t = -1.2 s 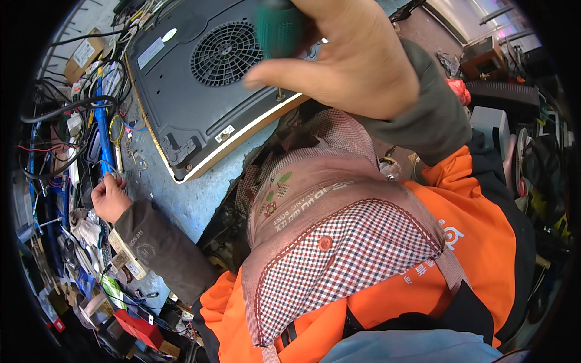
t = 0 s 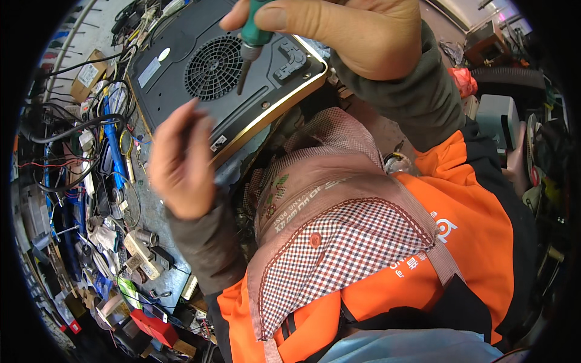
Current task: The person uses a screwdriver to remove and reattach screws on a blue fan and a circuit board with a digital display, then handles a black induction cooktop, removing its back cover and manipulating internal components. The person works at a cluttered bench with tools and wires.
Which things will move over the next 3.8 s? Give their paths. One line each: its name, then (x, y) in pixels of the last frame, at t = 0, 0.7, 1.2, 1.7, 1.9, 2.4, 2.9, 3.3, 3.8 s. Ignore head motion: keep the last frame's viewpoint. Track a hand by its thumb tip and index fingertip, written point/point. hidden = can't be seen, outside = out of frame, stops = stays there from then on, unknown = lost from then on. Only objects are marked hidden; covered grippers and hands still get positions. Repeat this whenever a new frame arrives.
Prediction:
green-handled screwdriver: (255, 29) (319, 1) (287, 22) (276, 42) (314, 14) (346, 7) (334, 14) (336, 17) (324, 23)
small metal screw: hidden hidden hidden hidden (293, 68) (313, 63) (301, 70) (303, 66) (288, 81)
left hand: (202, 123)/(192, 105) (283, 85)/(280, 65) (291, 86)/(283, 64) (116, 198)/(107, 197) (111, 185)/(110, 182) (137, 166)/(132, 161) (130, 170)/(128, 169) (130, 162)/(126, 161) (133, 158)/(131, 158)

